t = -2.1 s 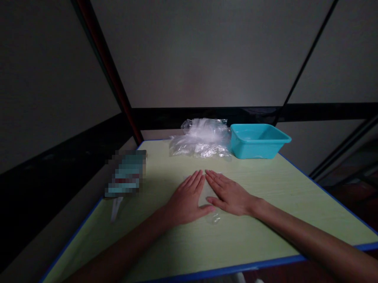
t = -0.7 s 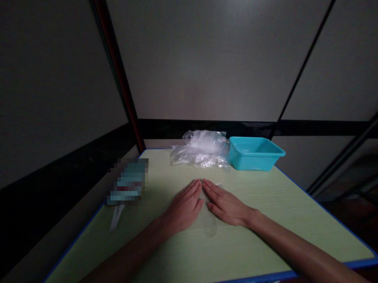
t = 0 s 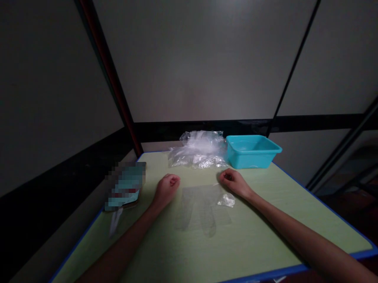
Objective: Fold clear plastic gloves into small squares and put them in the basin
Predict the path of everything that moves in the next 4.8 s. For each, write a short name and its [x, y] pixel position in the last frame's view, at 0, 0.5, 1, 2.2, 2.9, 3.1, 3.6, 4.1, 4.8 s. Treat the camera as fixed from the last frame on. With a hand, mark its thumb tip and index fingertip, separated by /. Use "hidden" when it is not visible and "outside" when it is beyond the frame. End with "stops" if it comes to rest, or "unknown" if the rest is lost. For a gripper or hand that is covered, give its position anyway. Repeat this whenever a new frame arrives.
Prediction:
left hand: [179, 180]/[180, 180] [185, 187]/[184, 188] [184, 185]/[183, 186] [186, 186]/[185, 188] [185, 185]/[186, 186] [186, 185]/[186, 184] [187, 185]/[186, 185] [190, 190]/[188, 177] [184, 197]/[183, 172]
right hand: [220, 178]/[220, 181] [217, 183]/[219, 185] [218, 184]/[220, 186] [218, 183]/[221, 181] [241, 224]/[225, 212] [231, 205]/[225, 199] [220, 183]/[211, 180] [217, 190]/[209, 179] [223, 188]/[221, 187]

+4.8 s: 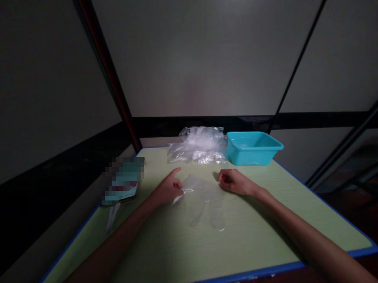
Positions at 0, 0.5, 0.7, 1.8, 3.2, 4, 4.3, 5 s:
left hand: [183, 193]/[182, 168] [176, 175]/[173, 166] [175, 175]/[173, 167] [185, 178]/[185, 171] [211, 211]/[200, 180] [183, 178]/[187, 171] [189, 180]/[195, 183] [192, 183]/[195, 188]
right hand: [222, 185]/[220, 184] [216, 188]/[217, 187] [222, 207]/[207, 177] [201, 212]/[201, 180] [209, 209]/[209, 179] [222, 198]/[216, 193] [233, 220]/[232, 221] [230, 216]/[240, 222]

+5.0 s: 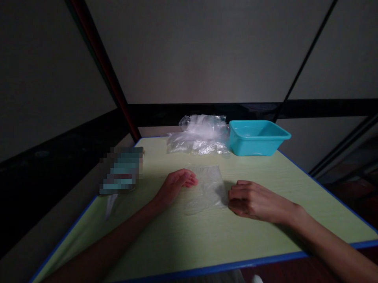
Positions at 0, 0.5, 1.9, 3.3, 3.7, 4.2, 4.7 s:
clear plastic glove: [204, 189] [205, 190] [202, 189] [202, 178] [202, 174] stops
left hand: [191, 172]/[195, 178] [192, 173]/[195, 179] [192, 172]/[195, 178] [183, 170]/[183, 173] [182, 171]/[180, 170] [179, 169]/[174, 168] [183, 172]/[177, 168]
right hand: [231, 206]/[240, 212] [232, 208]/[238, 210] [226, 196]/[215, 191] [217, 170]/[227, 177] [217, 167]/[221, 172] [220, 168]/[217, 163] [220, 169]/[217, 163]

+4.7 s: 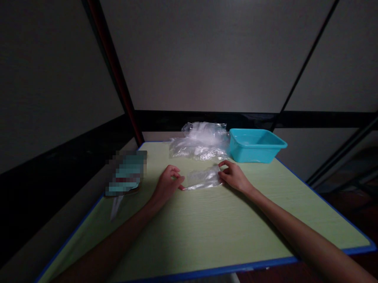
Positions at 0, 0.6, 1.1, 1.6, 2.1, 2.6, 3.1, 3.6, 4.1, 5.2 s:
clear plastic glove: [203, 179] [203, 179] [206, 180] [209, 193] [209, 193] [211, 194] [211, 195] [211, 195] [210, 194] [206, 185]
left hand: [185, 177]/[179, 172] [186, 179]/[182, 174] [178, 170]/[174, 168] [182, 171]/[178, 169] [189, 179]/[187, 175] [208, 208]/[218, 193] [202, 189]/[203, 174] [200, 186]/[203, 176] [199, 181]/[201, 180] [198, 180]/[209, 184]
right hand: [220, 174]/[218, 168] [216, 167]/[217, 169] [225, 189]/[225, 188] [235, 207]/[233, 207] [240, 213]/[234, 210] [239, 207]/[236, 211] [241, 203]/[241, 212] [242, 204]/[241, 212] [244, 202]/[235, 206] [221, 178]/[224, 178]

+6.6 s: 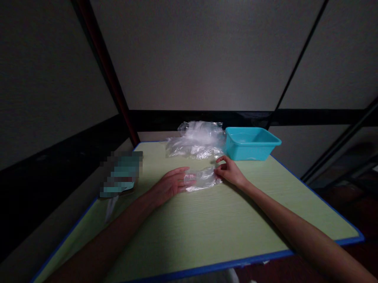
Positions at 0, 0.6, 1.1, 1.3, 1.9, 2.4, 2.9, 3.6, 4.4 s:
left hand: [188, 177]/[190, 168] [187, 174]/[191, 173] [186, 177]/[191, 171] [186, 178]/[190, 170] [187, 180]/[189, 169] [204, 181]/[202, 167] [210, 186]/[202, 172] [190, 191]/[194, 170] [205, 194]/[209, 176]
right hand: [214, 170]/[218, 164] [215, 171]/[217, 164] [217, 172]/[216, 164] [218, 172]/[215, 164] [202, 186]/[205, 168] [205, 183]/[206, 169] [205, 184]/[206, 168] [218, 169]/[212, 162] [217, 179]/[218, 175]

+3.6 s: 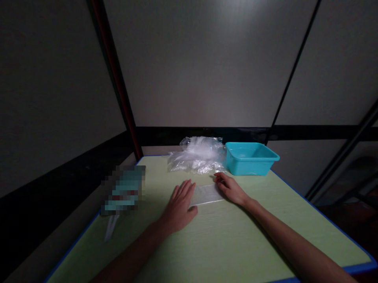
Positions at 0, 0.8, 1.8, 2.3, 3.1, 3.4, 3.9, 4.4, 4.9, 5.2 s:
clear plastic glove: [204, 195] [206, 199] [207, 199] [206, 204] [206, 200] [207, 202] [202, 204] [203, 204] stops
left hand: [191, 208]/[196, 185] [207, 211]/[211, 192] [192, 193]/[187, 179] [190, 192]/[188, 177] [220, 249]/[229, 216] [206, 217]/[212, 196] [206, 216]/[202, 193] [206, 229]/[197, 190] [203, 239]/[204, 210] [203, 234]/[202, 214]
right hand: [220, 185]/[213, 177] [219, 195]/[220, 191] [223, 184]/[221, 182] [218, 194]/[222, 196] [218, 193]/[221, 197] [222, 191]/[219, 194] [206, 206]/[202, 189] [205, 207]/[202, 189] [224, 220]/[226, 221] [224, 216]/[229, 220]

